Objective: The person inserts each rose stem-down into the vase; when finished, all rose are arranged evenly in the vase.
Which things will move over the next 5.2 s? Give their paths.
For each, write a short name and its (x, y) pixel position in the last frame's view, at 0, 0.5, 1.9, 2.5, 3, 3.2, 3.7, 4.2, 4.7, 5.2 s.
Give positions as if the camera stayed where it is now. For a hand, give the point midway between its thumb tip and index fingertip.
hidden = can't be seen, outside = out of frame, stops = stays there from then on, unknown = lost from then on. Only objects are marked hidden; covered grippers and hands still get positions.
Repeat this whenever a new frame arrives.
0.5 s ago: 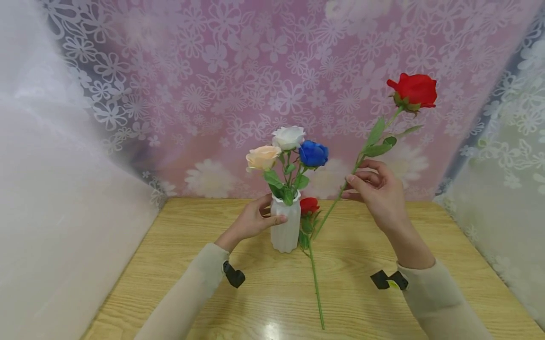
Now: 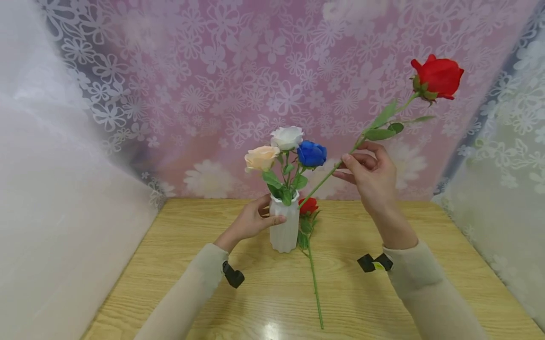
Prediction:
red rose with long stem: (385, 121) (379, 116) (307, 139) (311, 149) (312, 148) (311, 152) (302, 171) stops
right hand: (355, 151) (344, 146) (301, 173) (300, 179) (300, 176) (300, 179) (303, 192) (308, 182) (303, 178) (302, 180)

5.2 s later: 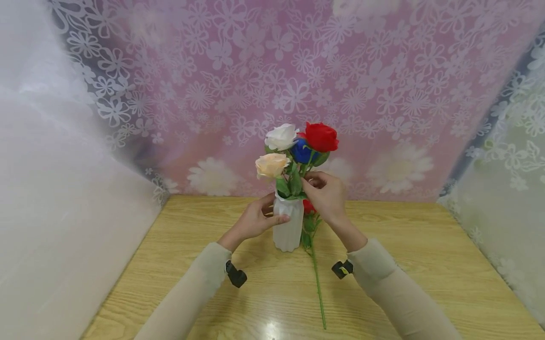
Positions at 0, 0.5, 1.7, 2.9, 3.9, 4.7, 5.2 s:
red rose with long stem: (313, 243) (313, 243) (313, 243) (319, 239) (335, 188) (383, 132) (391, 113)
right hand: (308, 179) (310, 180) (321, 245) (324, 251) (336, 212) (354, 161) (351, 140)

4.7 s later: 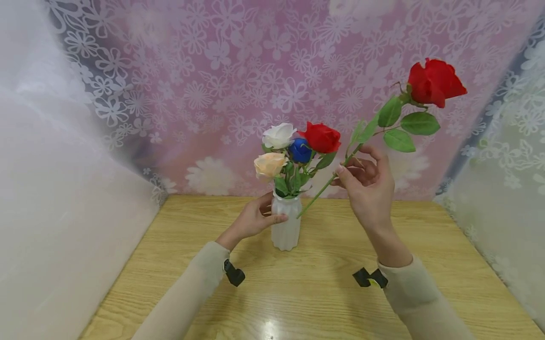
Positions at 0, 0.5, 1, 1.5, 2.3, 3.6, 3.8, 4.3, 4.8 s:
red rose with long stem: (379, 131) (387, 112) (353, 117) (325, 128) (323, 146) (312, 139) (312, 139) (295, 167) (293, 173)
right hand: (351, 159) (348, 139) (328, 146) (308, 158) (303, 168) (304, 156) (303, 158) (296, 182) (298, 178)

